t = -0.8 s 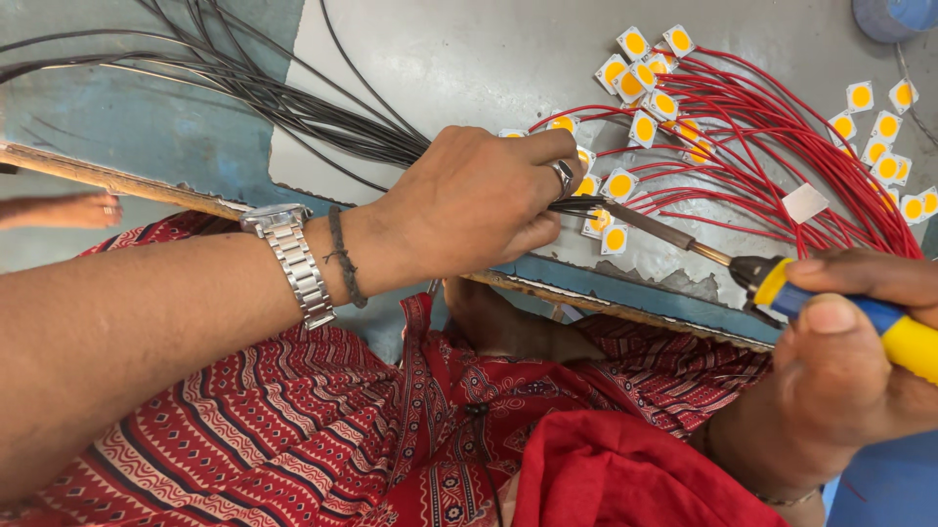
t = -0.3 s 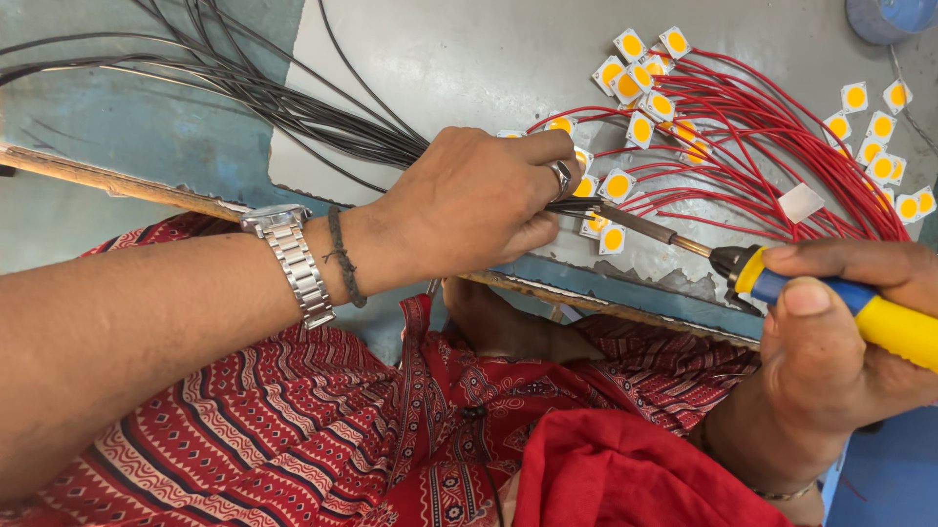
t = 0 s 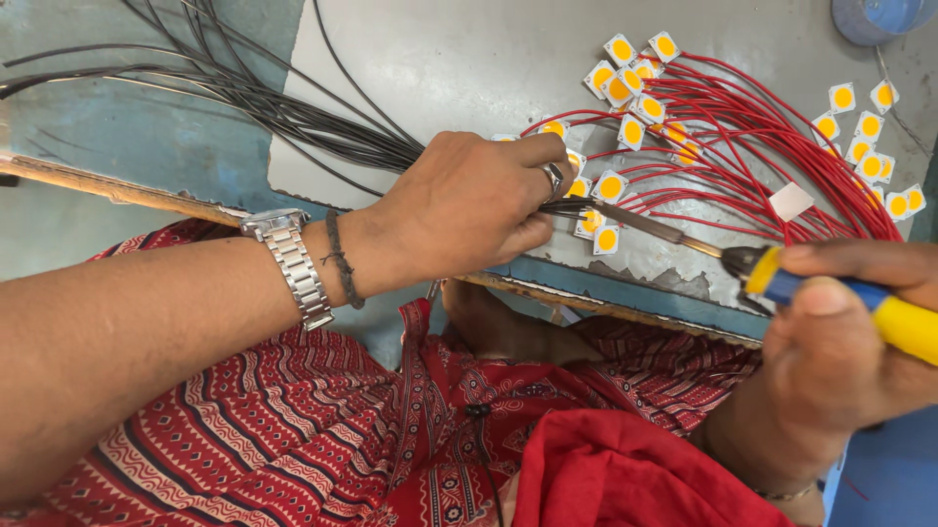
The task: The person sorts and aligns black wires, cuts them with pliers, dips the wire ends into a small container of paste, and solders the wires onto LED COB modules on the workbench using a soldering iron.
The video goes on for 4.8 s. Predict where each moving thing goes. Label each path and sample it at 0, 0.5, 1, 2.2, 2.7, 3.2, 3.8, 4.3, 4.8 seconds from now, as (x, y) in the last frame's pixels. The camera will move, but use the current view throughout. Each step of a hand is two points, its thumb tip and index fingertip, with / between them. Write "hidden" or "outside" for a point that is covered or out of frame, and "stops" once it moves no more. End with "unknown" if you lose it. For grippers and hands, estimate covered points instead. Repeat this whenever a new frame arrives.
yellow and blue soldering iron: (765, 272) (759, 182) (694, 161) (688, 163) (767, 185) (794, 296) (758, 277) (768, 277) (757, 271)
LED module with red lead: (577, 189) (577, 189) (606, 153) (568, 134) stops
left hand: (542, 219)/(545, 188) (537, 222)/(539, 187) (567, 190)/(586, 160) (537, 236)/(558, 187) (547, 232)/(564, 190) (553, 230)/(571, 189) (563, 228)/(587, 181) (564, 226)/(583, 183) (570, 228)/(577, 187)
right hand: (847, 284)/(822, 282) (746, 248)/(774, 199) (640, 222)/(660, 189) (633, 229)/(669, 181) (717, 242)/(755, 196) (857, 322)/(838, 300) (825, 297)/(809, 289) (849, 298)/(823, 292) (862, 291)/(823, 288)

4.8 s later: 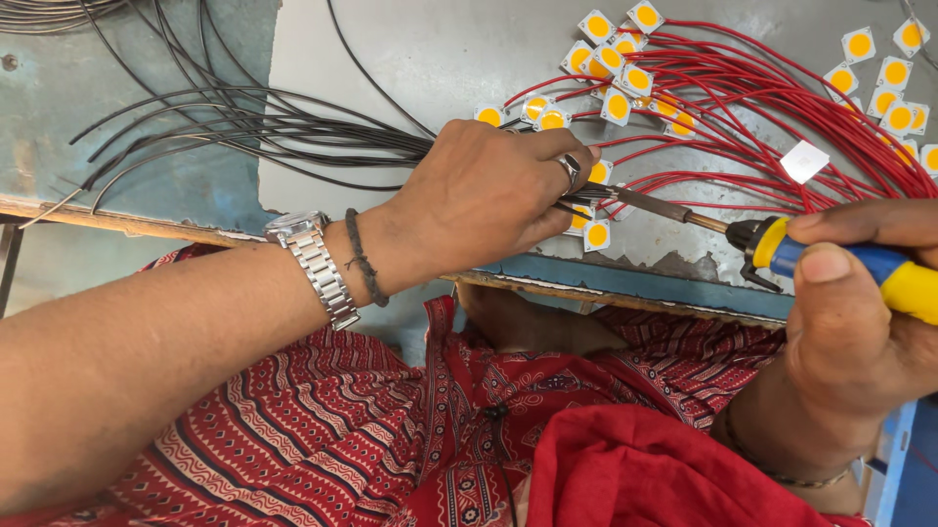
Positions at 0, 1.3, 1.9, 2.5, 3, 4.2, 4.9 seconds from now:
yellow and blue soldering iron: (771, 243) (667, 133) (670, 131) (701, 161) (847, 175) hidden (863, 207)
bunch of loose black wires: (361, 141) (304, 156) (309, 160) (323, 159) (334, 152) (397, 125) (381, 141)
LED module with red lead: (596, 173) (555, 157) (570, 144) stops
LED module with red lead: (579, 218) (573, 214) (571, 203) (589, 194) stops
left hand: (567, 216)/(570, 174) (528, 180)/(529, 154) (529, 237)/(523, 219) (536, 252)/(552, 200) (545, 241)/(570, 186) (607, 207)/(599, 170) (582, 232)/(573, 189)
right hand: (886, 256)/(845, 255) (570, 225)/(628, 164) (586, 219)/(635, 159) (613, 236)/(659, 192) (820, 257)/(882, 202) outside outside

